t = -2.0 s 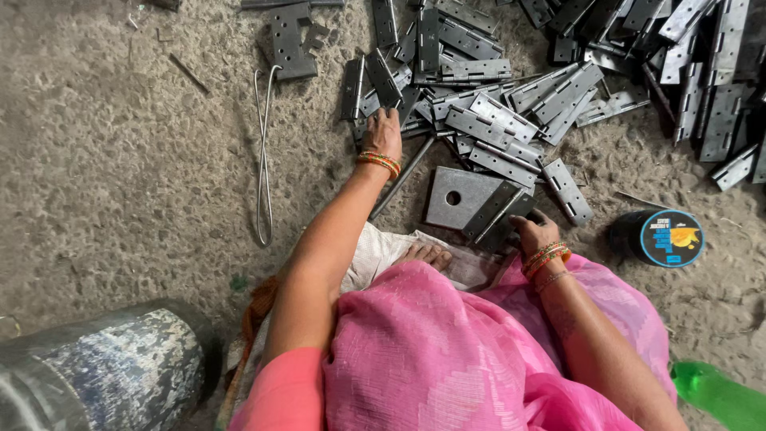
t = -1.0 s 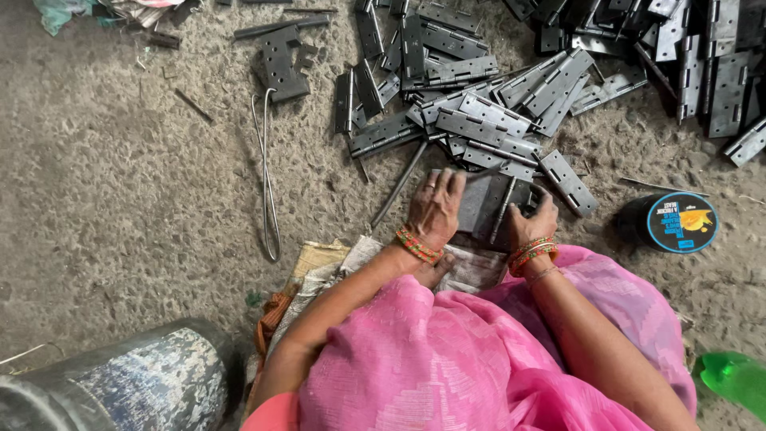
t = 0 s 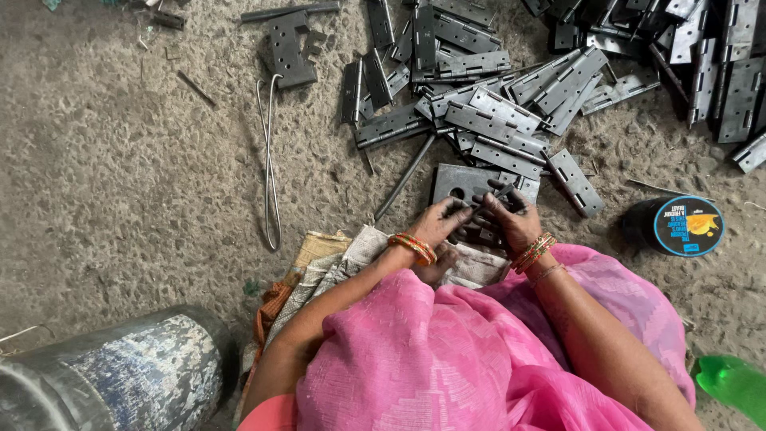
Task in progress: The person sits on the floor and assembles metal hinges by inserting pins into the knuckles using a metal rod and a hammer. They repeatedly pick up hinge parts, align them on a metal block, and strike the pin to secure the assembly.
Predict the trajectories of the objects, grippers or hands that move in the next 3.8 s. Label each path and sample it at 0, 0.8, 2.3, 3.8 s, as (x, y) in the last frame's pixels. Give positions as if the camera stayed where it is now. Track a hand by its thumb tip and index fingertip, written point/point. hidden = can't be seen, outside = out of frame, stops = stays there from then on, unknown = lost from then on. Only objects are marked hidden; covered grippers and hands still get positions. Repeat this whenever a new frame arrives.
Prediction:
long steel bolt used as hammer: (405, 176) (405, 176) (410, 169) (420, 87)
dark steel hinge: (470, 213) (467, 180) (518, 170) (495, 171)
left hand: (467, 211)/(462, 207) (442, 175)/(429, 152) (395, 179)/(394, 176) (420, 126)/(416, 107)
right hand: (491, 197)/(490, 182) (521, 186)/(501, 183) (518, 173)/(519, 165) (489, 173)/(493, 168)

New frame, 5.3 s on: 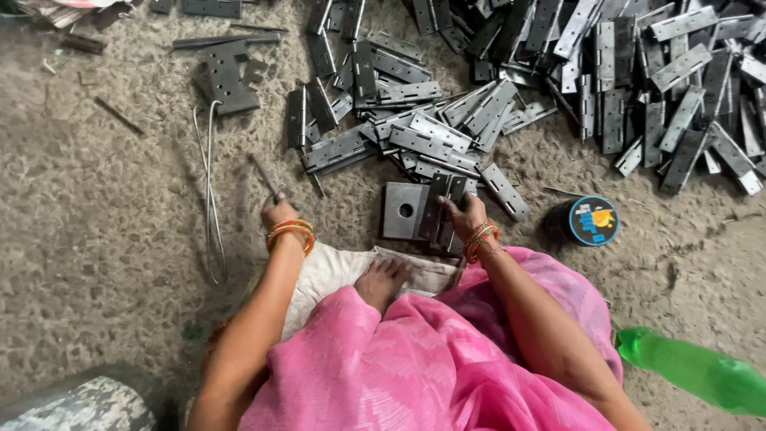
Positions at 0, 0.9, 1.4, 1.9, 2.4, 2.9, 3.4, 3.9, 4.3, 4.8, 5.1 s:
long steel bolt used as hammer: (268, 183) (307, 180) stops
dark steel hinge: (443, 206) (433, 218) (433, 218) (433, 218) (433, 218) (433, 218) (433, 218) (468, 208) (472, 197) (205, 201) outside
dark steel hinge: (450, 236) (450, 236) (450, 236) (450, 236) (450, 236) (450, 236) (467, 225) (482, 216) (477, 217) (177, 282) outside
grey steel hinge: (420, 142) (430, 145) (440, 143) (513, 113) (460, 193) (455, 216) (458, 208) (489, 204) (496, 182) (335, 96) outside
left hand: (280, 187)/(282, 197) (307, 205)/(286, 204) (315, 205)/(294, 202) (315, 205)/(294, 206) (313, 203)/(293, 204) (313, 203)/(293, 203) (315, 201)/(293, 200) (321, 197)/(299, 196) (328, 185)/(306, 181) (345, 174)/(320, 167) (326, 190)/(299, 182)
right hand: (436, 196)/(451, 194) (466, 170)/(470, 152) (467, 167)/(476, 145) (526, 118)/(530, 117) (477, 204)/(473, 200) (472, 223)/(479, 216) (435, 218)/(495, 189) (483, 198)/(507, 202) (493, 163)/(503, 163) (332, 103)/(315, 66) (172, 228)/(99, 147)

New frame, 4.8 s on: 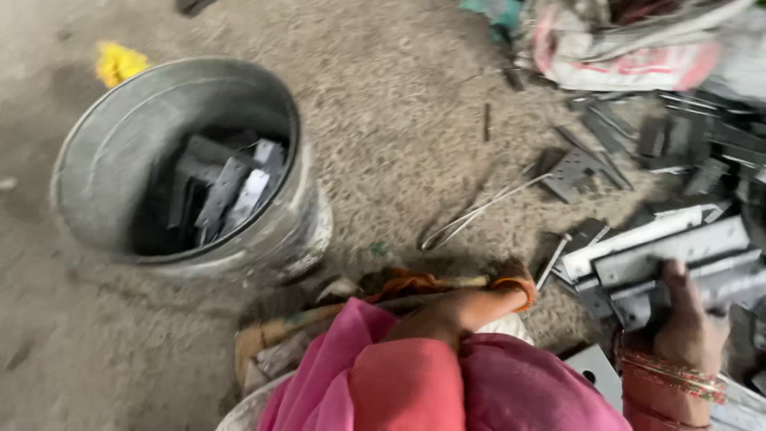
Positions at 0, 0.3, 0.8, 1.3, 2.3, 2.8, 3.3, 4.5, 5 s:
dark steel hinge: (664, 257) (131, 137) hidden hidden hidden hidden hidden hidden hidden
dark steel hinge: (682, 291) (116, 177) hidden hidden hidden hidden hidden hidden hidden
grey steel hinge: (673, 266) (148, 105) hidden hidden hidden hidden hidden hidden hidden
steel hinge with pin: hidden hidden hidden (628, 363) (568, 402) (578, 372) (545, 362) (560, 361) (542, 358)
left hand: (531, 285)/(519, 260) (512, 278)/(500, 252) (518, 277)/(505, 252) (488, 277)/(481, 247) (539, 369)/(582, 375) (556, 373)/(564, 362) (513, 342)/(530, 344) (523, 348)/(539, 344) (509, 346)/(519, 341)
right hand: (680, 270)/(682, 239) (563, 227)/(584, 159) (662, 386)/(673, 381) (623, 378)/(643, 374) (575, 407)/(561, 398) (626, 407)/(579, 378) (625, 418)/(598, 390) (625, 419)/(598, 397) (534, 367)/(526, 364)

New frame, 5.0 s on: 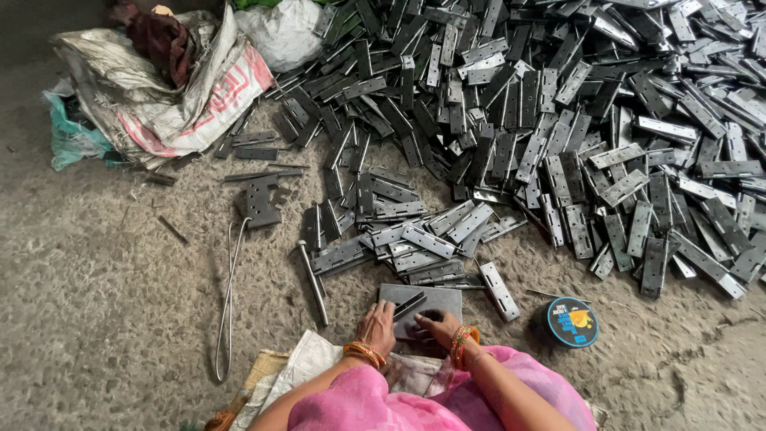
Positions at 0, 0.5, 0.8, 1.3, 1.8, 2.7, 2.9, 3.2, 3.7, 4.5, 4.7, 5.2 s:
long steel bolt used as hammer: (314, 283) (314, 283) (314, 283) (314, 283) (314, 283) (312, 276) (312, 277) (300, 284) (307, 253) (402, 313) (414, 314) (399, 310)
steel hinge with pin: (407, 306) (417, 299) (411, 306) (414, 305) (416, 313) (435, 307) (435, 307) (435, 307) (428, 314) (429, 315) (428, 317) (438, 314)
left hand: (390, 323)/(390, 313) (400, 312)/(398, 310) (399, 321)/(397, 317) (396, 359)/(390, 313) (400, 323)/(394, 323) (338, 298)/(319, 288) (333, 290)/(318, 282) (321, 285)/(309, 289) (309, 275)/(308, 281) (393, 333)/(387, 325) (396, 342)/(384, 342) (374, 343)/(371, 329)
right hand: (415, 314)/(413, 316) (418, 298)/(417, 303) (409, 310)/(411, 308) (417, 310)/(407, 297) (427, 312)/(423, 311) (454, 293)/(466, 288) (477, 296)/(485, 295) (482, 313)/(489, 305) (445, 329)/(459, 314) (435, 338)/(464, 301) (442, 341)/(465, 304) (451, 337)/(471, 329)

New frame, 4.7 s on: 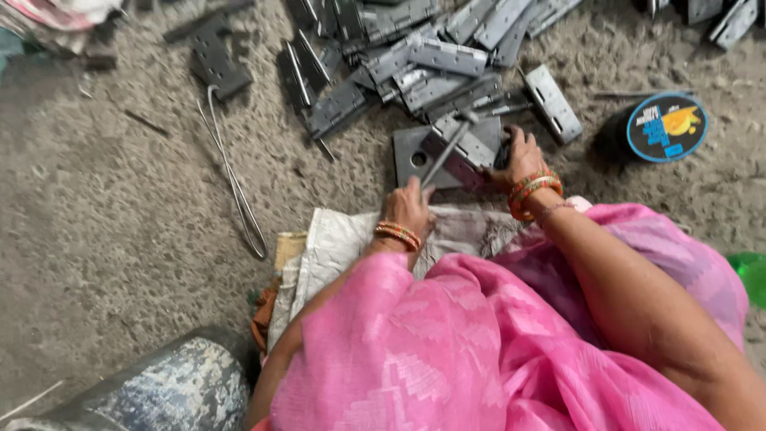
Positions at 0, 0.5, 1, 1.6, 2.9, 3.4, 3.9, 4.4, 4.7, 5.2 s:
long steel bolt used as hammer: (442, 157) (412, 169) (434, 165) (437, 152) (398, 146) (433, 150) (409, 151) (408, 147) (435, 164) (439, 167)
steel hinge with pin: (464, 150) (475, 144) (483, 145) (486, 145) (457, 157) (455, 159) (451, 156) (482, 133) (499, 134) (504, 141)
left hand: (431, 185)/(419, 186) (402, 197)/(395, 183) (418, 186)/(417, 166) (417, 182)/(416, 165) (397, 169)/(389, 168) (416, 177)/(407, 182) (407, 169)/(397, 177) (404, 167)/(392, 173) (421, 191)/(409, 182) (423, 191)/(413, 190)
right hand: (483, 172)/(509, 124) (493, 167)/(517, 152) (497, 168)/(532, 165) (506, 165)/(526, 161) (476, 203)/(474, 166) (526, 131)/(536, 104) (442, 195)/(463, 142) (490, 148)/(492, 118) (501, 146)/(522, 124) (501, 151)/(518, 133)

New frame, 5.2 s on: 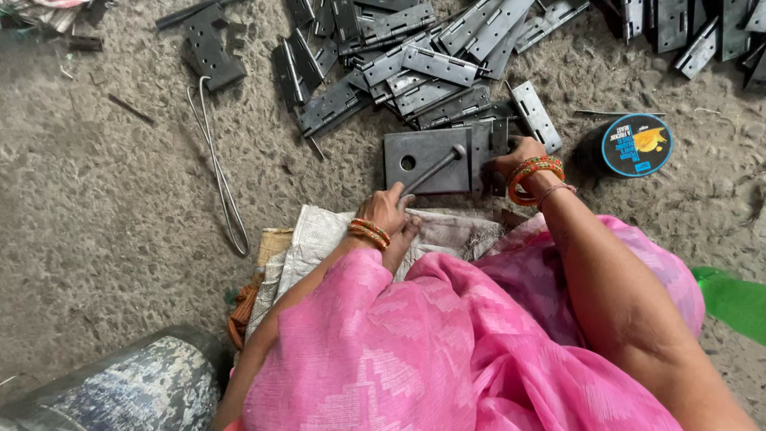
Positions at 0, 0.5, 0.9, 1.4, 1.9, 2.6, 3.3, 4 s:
long steel bolt used as hammer: (426, 175) (403, 155) (427, 103) (425, 97) (385, 148) (353, 149) (360, 161) (360, 161)
steel hinge with pin: (488, 154) (479, 134) (457, 141) (458, 141) (481, 145) (520, 154) stops
shiny folded steel hinge: (535, 117) (535, 117) (535, 117) (535, 117) (535, 117) (541, 109) (518, 82) (441, 129)
left hand: (409, 198)/(399, 196) (398, 174)/(390, 176) (373, 163)/(366, 134) (390, 158)/(381, 129) (376, 171)/(370, 163) (343, 172)/(336, 162) (357, 171)/(345, 142) (414, 159)/(410, 140)
right hand: (485, 164)/(502, 148) (475, 131)/(484, 120) (450, 149)/(446, 133) (450, 148)/(457, 134) (476, 139)/(479, 129) (540, 108)/(558, 93) (520, 95)/(527, 80) (489, 112)/(487, 104)

